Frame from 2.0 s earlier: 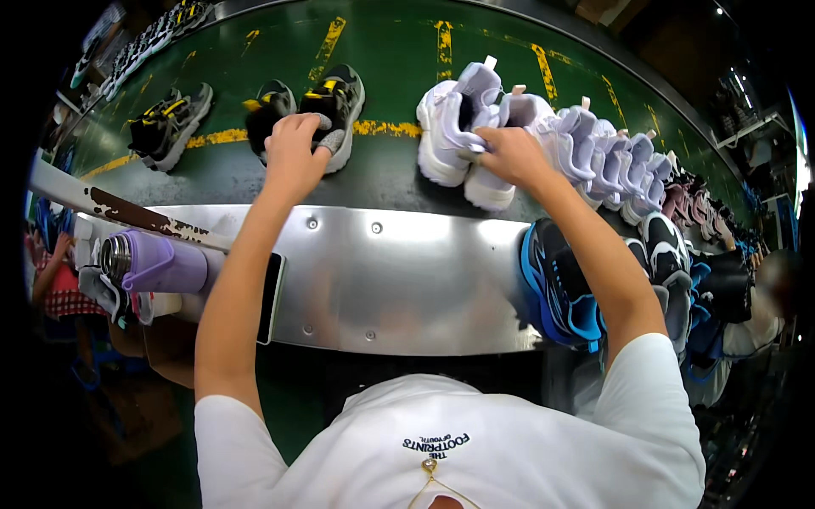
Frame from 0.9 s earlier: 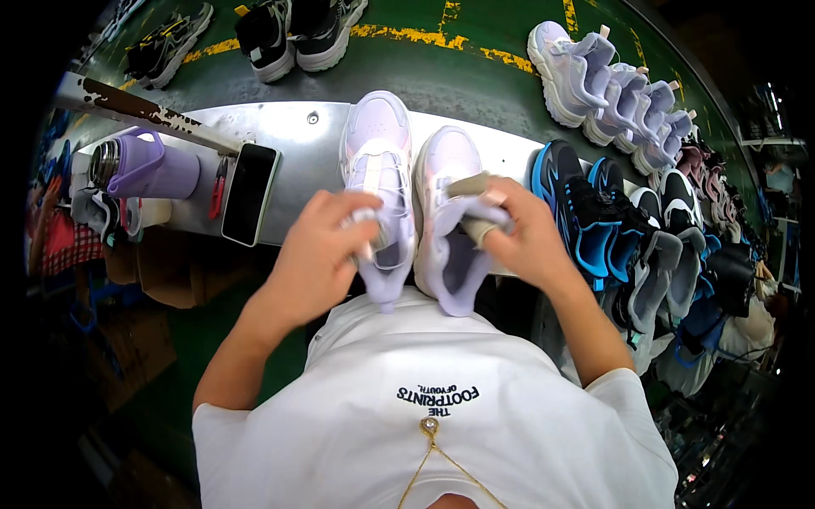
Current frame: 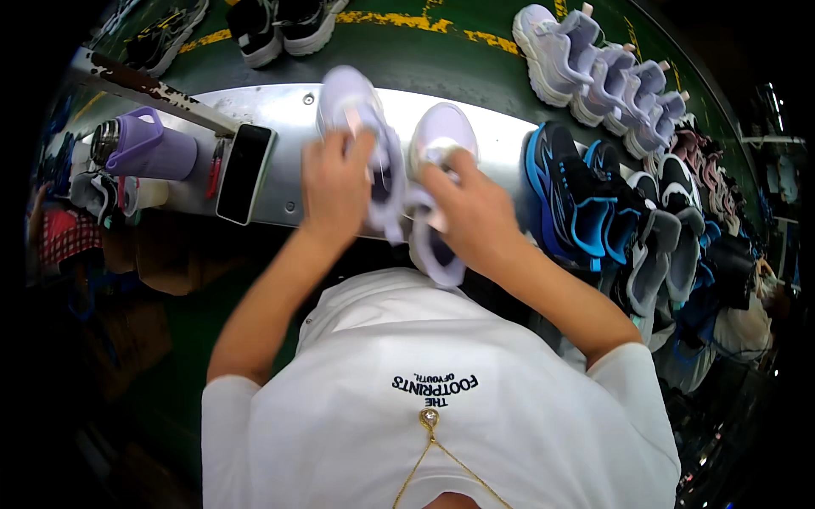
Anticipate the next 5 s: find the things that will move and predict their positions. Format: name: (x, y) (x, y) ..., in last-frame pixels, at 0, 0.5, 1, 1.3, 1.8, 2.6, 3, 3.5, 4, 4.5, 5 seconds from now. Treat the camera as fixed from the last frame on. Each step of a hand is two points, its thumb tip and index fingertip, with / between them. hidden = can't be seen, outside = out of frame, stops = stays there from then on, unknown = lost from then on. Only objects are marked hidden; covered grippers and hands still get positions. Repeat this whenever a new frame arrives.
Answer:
lavender sneaker with dial: (360, 146) (389, 146) (388, 156) (390, 155) (387, 157) (386, 157) (386, 158) (385, 160) (386, 167) stops
left hand: (352, 163)/(367, 137) (372, 177)/(391, 166) (377, 183)/(400, 156) (384, 171)/(397, 149) (379, 185)/(390, 159) (388, 185)/(390, 159) (395, 213)/(394, 166) (399, 223)/(399, 176) (375, 191)/(383, 166) (383, 193)/(387, 157) (383, 193)/(389, 158)
right hand: (437, 212)/(422, 181) (466, 239)/(447, 204) (470, 254)/(441, 190) (473, 218)/(445, 192) (456, 238)/(438, 211) (475, 243)/(454, 223) (472, 247)/(456, 209) (472, 255)/(450, 224) (468, 234)/(453, 204) (464, 237)/(451, 205) (465, 243)/(456, 218)

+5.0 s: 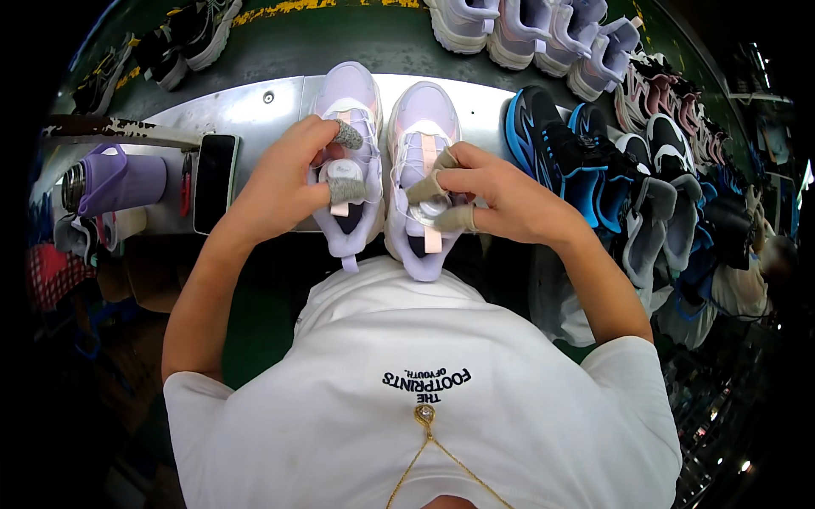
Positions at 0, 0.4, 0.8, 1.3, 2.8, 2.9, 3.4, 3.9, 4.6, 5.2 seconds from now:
lavender sneaker with dial: (422, 178) (421, 177) (421, 178) (422, 180) (420, 170) (424, 176) (429, 179) (433, 179) (441, 179) (440, 179)
left hand: (348, 184)/(349, 147) (344, 184)/(349, 148) (339, 191)/(343, 157) (340, 184)/(346, 150) (411, 248)/(435, 230) (410, 252)/(434, 230) (410, 252)/(436, 232) (414, 249)/(444, 226) (413, 259)/(447, 231) (415, 255)/(442, 226)
right hand: (441, 225)/(428, 199) (434, 221)/(423, 193) (429, 220)/(414, 189) (432, 228)/(425, 193) (431, 146)/(406, 132) (444, 183)/(399, 151) (455, 213)/(392, 166) (438, 208)/(391, 155) (437, 215)/(392, 175) (433, 189)/(409, 145)

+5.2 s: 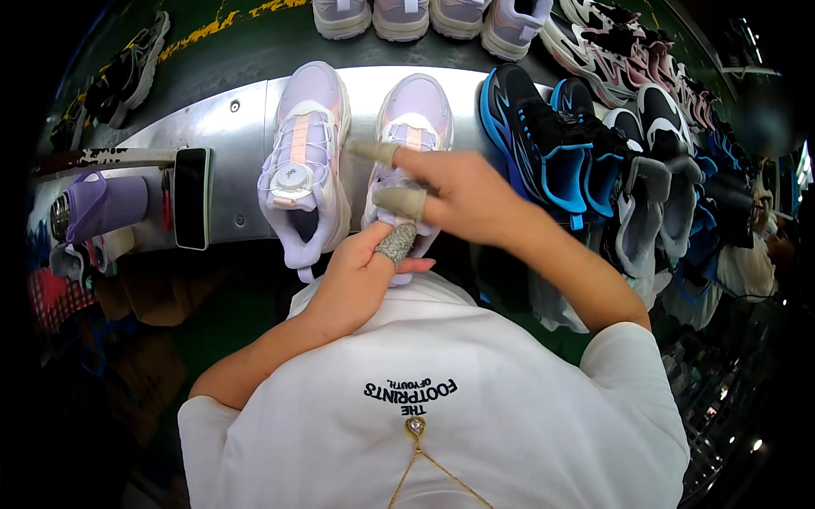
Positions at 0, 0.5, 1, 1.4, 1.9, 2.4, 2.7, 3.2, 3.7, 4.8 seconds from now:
lavender sneaker with dial: (304, 164) (304, 164) (304, 164) (304, 164) (304, 164) (309, 178) (308, 181) (307, 183) (304, 187) (311, 180)
lavender sneaker with dial: (410, 173) (412, 172) (415, 174) (412, 174) (406, 171) (394, 184) stops
left hand: (384, 256)/(414, 223) (383, 259)/(415, 220) (384, 260)/(418, 230) (380, 260)/(415, 230) (391, 258)/(415, 242) (306, 198)/(311, 167) (301, 205)/(299, 167) (297, 204)/(304, 174) (295, 210)/(307, 173) (283, 210)/(312, 198)
right hand: (396, 186)/(367, 141) (394, 197)/(369, 153) (411, 215)/(359, 185) (419, 204)/(377, 165) (398, 203)/(354, 156) (277, 114)/(276, 69) (276, 123)/(273, 80) (278, 124)/(273, 82) (279, 125)/(272, 86) (274, 149)/(269, 145)

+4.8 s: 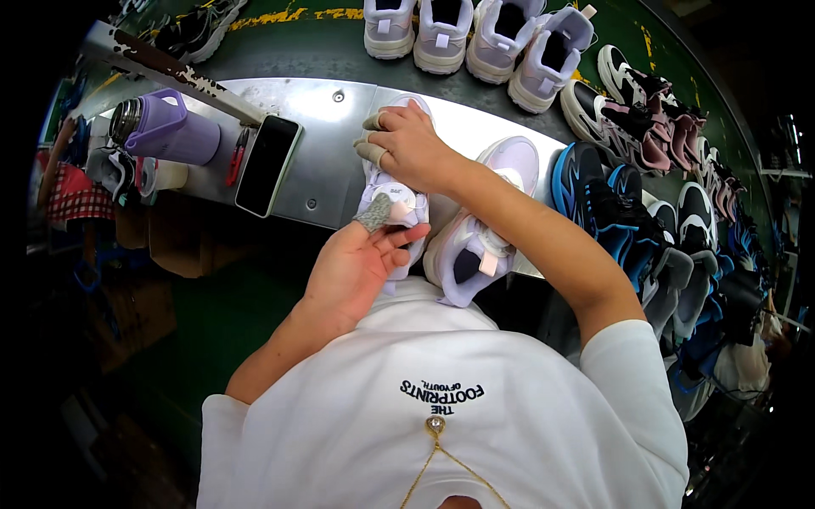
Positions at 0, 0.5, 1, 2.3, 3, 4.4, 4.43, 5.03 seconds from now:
lavender sneaker with dial: (396, 191) (395, 187) (401, 195) (415, 174) (436, 169) (410, 172) (414, 167) (418, 156)
lavender sneaker with dial: (484, 223) (484, 223) (484, 223) (484, 223) (484, 223) (477, 201) (480, 197) (492, 192)
lavender sneaker with dial: (502, 38) (502, 38) (502, 38) (502, 38) (502, 38) (502, 38) (502, 38) (441, 3)
lavender sneaker with dial: (550, 60) (550, 60) (550, 60) (550, 60) (550, 60) (550, 60) (550, 60) (498, 26)
left hand: (373, 210)/(399, 208) (367, 183)/(361, 198) (380, 213)/(394, 180) (389, 226)/(417, 223) (408, 241)/(435, 233) (440, 260)/(431, 252) (439, 260)/(430, 252) (464, 257)/(456, 247)
right hand: (369, 151)/(362, 145) (413, 220)/(399, 143) (417, 235)/(404, 169) (423, 208)/(395, 188) (436, 222)/(410, 195) (508, 86)/(521, 51) (499, 75)/(514, 42) (425, 56)/(433, 51)

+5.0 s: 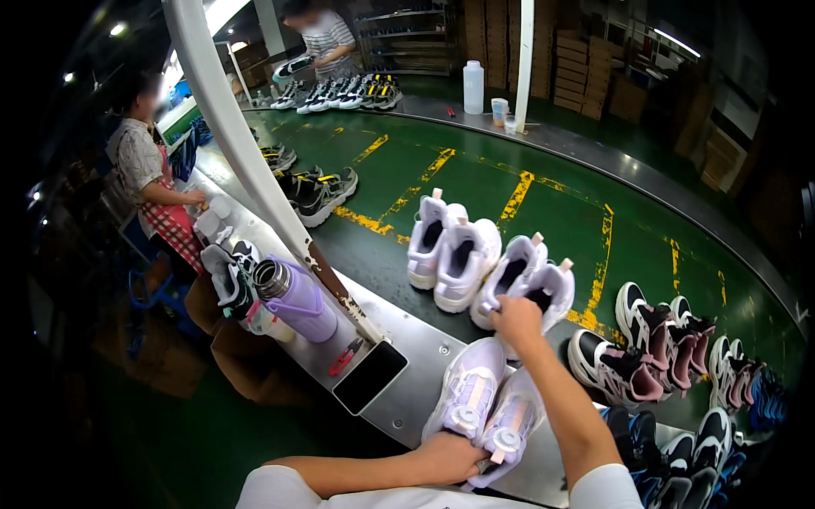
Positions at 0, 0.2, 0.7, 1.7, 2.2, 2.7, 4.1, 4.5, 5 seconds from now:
lavender sneaker with dial: (463, 397) (466, 386) (468, 254) stops
lavender sneaker with dial: (509, 426) (512, 418) (503, 282) (498, 264) stops
lavender sneaker with dial: (507, 280) (489, 272) (595, 273) (528, 428) stops
lavender sneaker with dial: (544, 299) (529, 283) (625, 298) outside stops
left hand: (478, 466)/(475, 459) (479, 451)/(472, 444) (486, 288)/(480, 284) (478, 502)/(506, 487) unknown
right hand: (491, 312)/(498, 307) (500, 311)/(504, 300) (592, 309)/(602, 297) outside/(486, 504) unknown

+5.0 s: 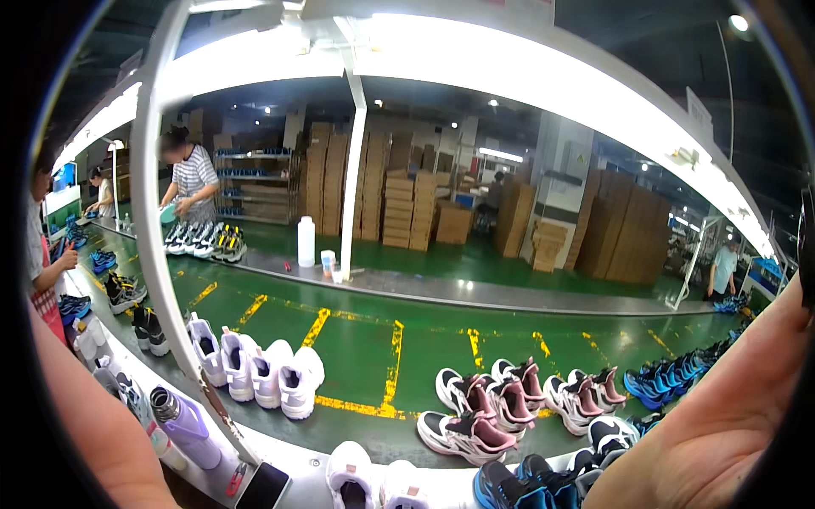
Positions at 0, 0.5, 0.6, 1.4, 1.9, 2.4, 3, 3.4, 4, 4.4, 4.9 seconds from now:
lavender sneaker with dial: (352, 480) (352, 480) (352, 480) (380, 500) (391, 508) (392, 504) (402, 496) (406, 497) (400, 493) (403, 493) (407, 496)
lavender sneaker with dial: (405, 489) (405, 489) (405, 489) (433, 500) (439, 504) outside stops
left hand: (372, 438)/(346, 358) (395, 437)/(352, 339) (367, 468)/(295, 363) outside/(386, 499) outside outside outside/(367, 507) outside outside outside outside
right hand: (569, 442)/(595, 387) (568, 454)/(596, 384) (561, 461)/(590, 379) outside/(432, 495) outside (419, 499)/(388, 483) outside/(392, 502) outside/(382, 493) outside/(378, 487) outside/(378, 489) outside/(384, 506)

